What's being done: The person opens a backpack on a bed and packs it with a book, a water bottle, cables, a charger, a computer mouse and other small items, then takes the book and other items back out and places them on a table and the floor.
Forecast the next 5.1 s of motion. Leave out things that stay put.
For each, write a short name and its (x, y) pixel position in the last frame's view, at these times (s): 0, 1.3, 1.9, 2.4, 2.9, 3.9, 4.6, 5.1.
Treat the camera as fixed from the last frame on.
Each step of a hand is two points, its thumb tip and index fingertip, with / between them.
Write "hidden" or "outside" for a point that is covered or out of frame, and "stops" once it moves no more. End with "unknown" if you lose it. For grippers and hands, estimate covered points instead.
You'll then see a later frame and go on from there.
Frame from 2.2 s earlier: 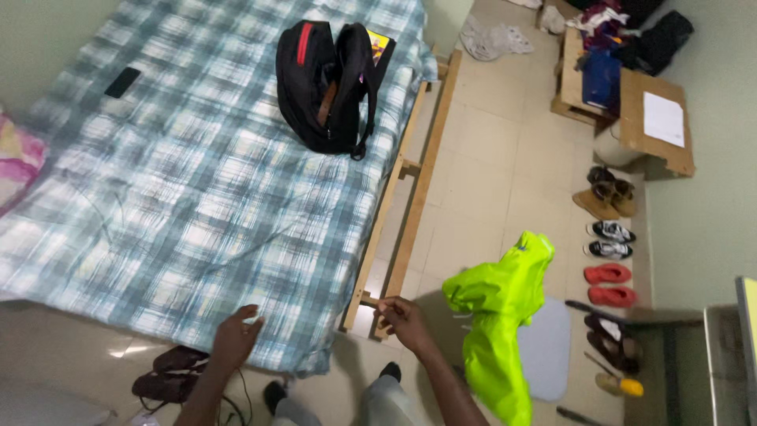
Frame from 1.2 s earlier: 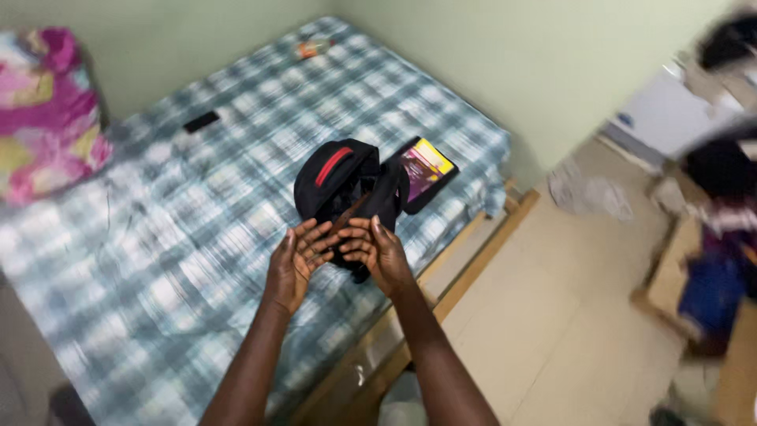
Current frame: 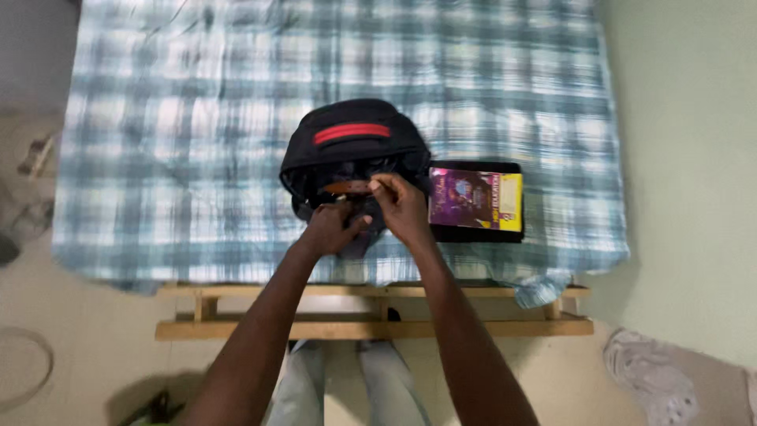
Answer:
black backpack with red handle: (355, 172) (365, 191) (364, 195) (364, 211) (371, 203) (365, 243) (365, 243) hidden
brown portable speaker with red stripe: hidden hidden hidden hidden hidden (347, 188) outside outside
black folding phone stand: hidden hidden (395, 169) (398, 163) (402, 163) (439, 182) (200, 394) outside
left hand: (372, 222)/(361, 209) (341, 196)/(339, 195) (351, 187)/(348, 170) (351, 176)/(351, 160) (352, 177)/(357, 161) (349, 213)/(349, 191) outside outside
right hand: (378, 186)/(377, 181) (388, 185)/(389, 177) (406, 167)/(406, 162) (413, 159)/(414, 150) (414, 157)/(415, 150) (460, 175)/(452, 170) (183, 375)/(176, 384) outside

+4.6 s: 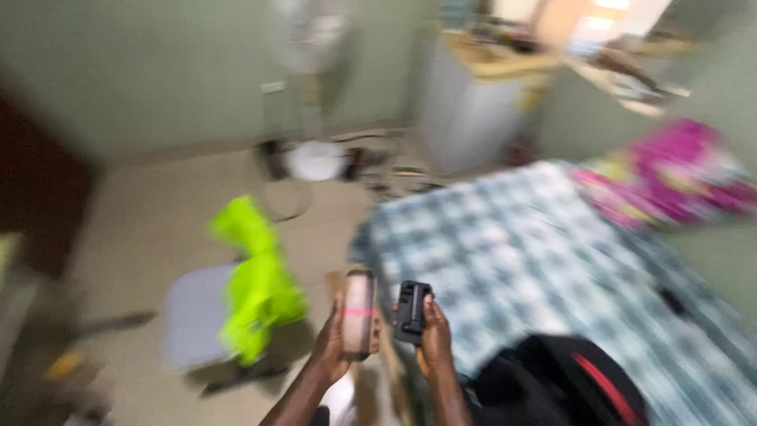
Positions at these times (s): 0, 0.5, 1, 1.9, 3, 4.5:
brown portable speaker with red stripe: (358, 314) outside outside outside hidden outside
black folding phone stand: (413, 311) (65, 353) outside outside outside outside
left hand: (343, 299)/(368, 313) (45, 369)/(52, 362) outside outside outside outside
right hand: (431, 298)/(411, 295) (112, 319)/(83, 342) outside outside (14, 272)/(3, 291) outside

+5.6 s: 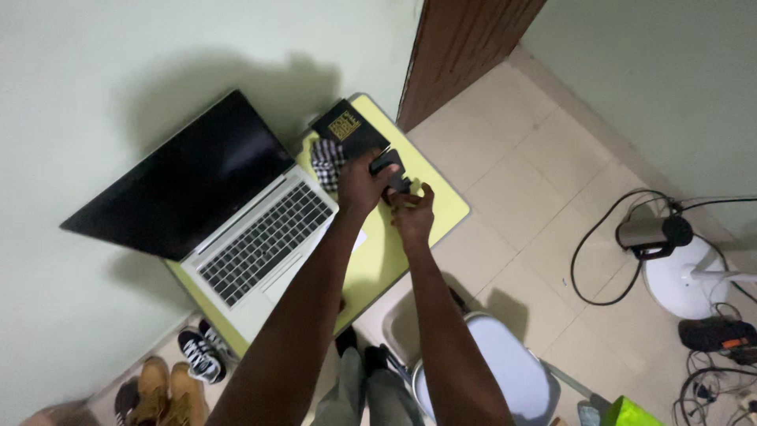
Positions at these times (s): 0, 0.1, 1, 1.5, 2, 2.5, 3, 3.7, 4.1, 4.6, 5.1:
left hand: (391, 166)/(375, 159) (381, 180)/(361, 164) outside outside outside outside outside outside outside outside outside
right hand: (398, 202)/(417, 188) (398, 216)/(413, 203) outside outside outside outside outside outside unknown

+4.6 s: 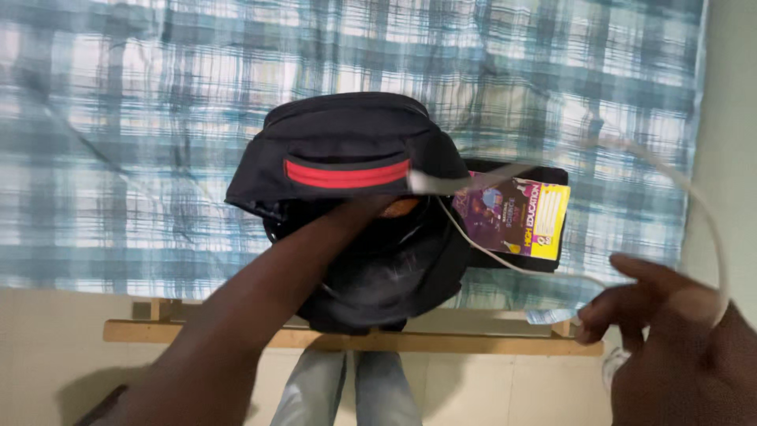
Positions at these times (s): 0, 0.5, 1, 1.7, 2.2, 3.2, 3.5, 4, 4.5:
black backpack with red handle: (355, 211) (345, 219) (312, 324) (331, 268) (346, 207) (336, 210) (371, 254) stops
white charging cable: (662, 237) (590, 310) (496, 309) (453, 343) (474, 270) (485, 281) (498, 327) (581, 385) outside
black computer mouse: hidden hidden (367, 314) (443, 301) (463, 238) (472, 252) (477, 296) (549, 403) hidden
squarish black earbud case: hidden hidden hidden hidden hidden hidden (374, 299) outside hidden
oval black earbud case: hidden hidden hidden hidden hidden hidden (347, 285) (317, 405) outside
left hand: (415, 167)/(411, 134) (404, 176)/(398, 138) (362, 319)/(351, 255) (307, 233)/(307, 213) (385, 179)/(390, 141) (374, 171)/(375, 142) (375, 258)/(380, 218) (264, 364)/(271, 223) outside
right hand: (691, 282)/(632, 273) (617, 310)/(568, 290) (434, 301)/(428, 254) (437, 306)/(455, 250) (466, 266)/(447, 234) (476, 276)/(465, 238) (499, 320)/(466, 275) (640, 408)/(505, 328) unknown

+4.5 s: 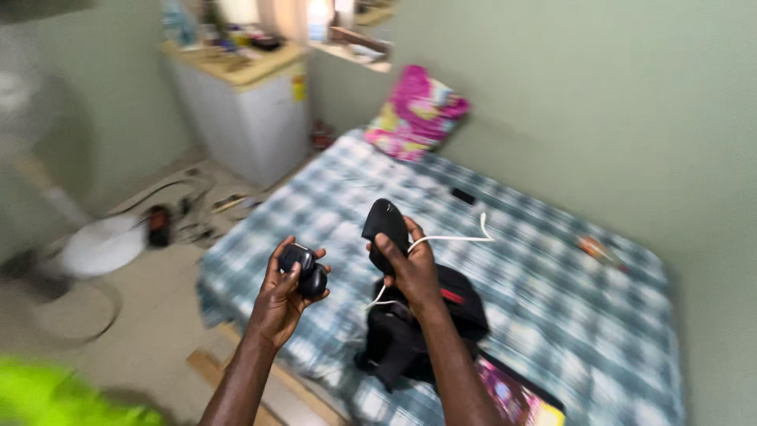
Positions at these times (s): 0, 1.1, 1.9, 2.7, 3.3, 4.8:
white charging cable: (420, 241) outside outside outside outside hidden
black computer mouse: (386, 234) outside outside outside outside outside
squarish black earbud case: (296, 259) hidden outside outside stops
oval black earbud case: (311, 280) outside hidden hidden outside outside
right hand: (380, 236)/(392, 217) outside outside outside outside outside

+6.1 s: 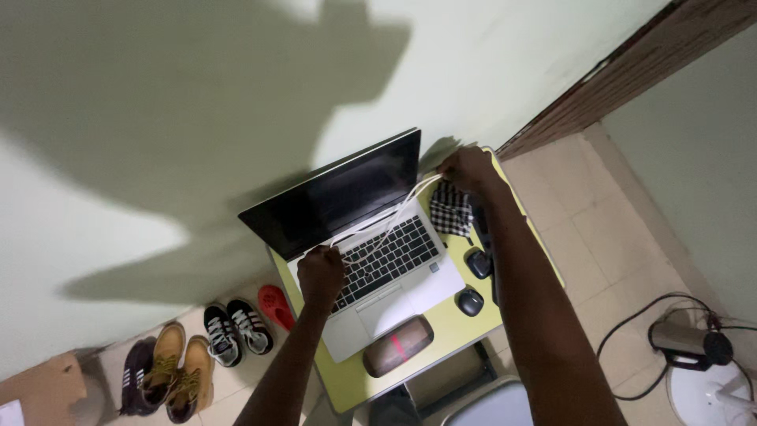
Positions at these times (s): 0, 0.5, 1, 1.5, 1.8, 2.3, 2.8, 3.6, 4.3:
white charging cable: (396, 219) (408, 230) (473, 243) hidden hidden hidden hidden hidden hidden
left hand: (334, 247)/(334, 258) (356, 248)/(357, 247) (422, 277)/(479, 274) outside outside outside outside outside outside
right hand: (447, 174)/(442, 172) (438, 190)/(437, 179) outside/(603, 387) outside outside outside outside outside outside

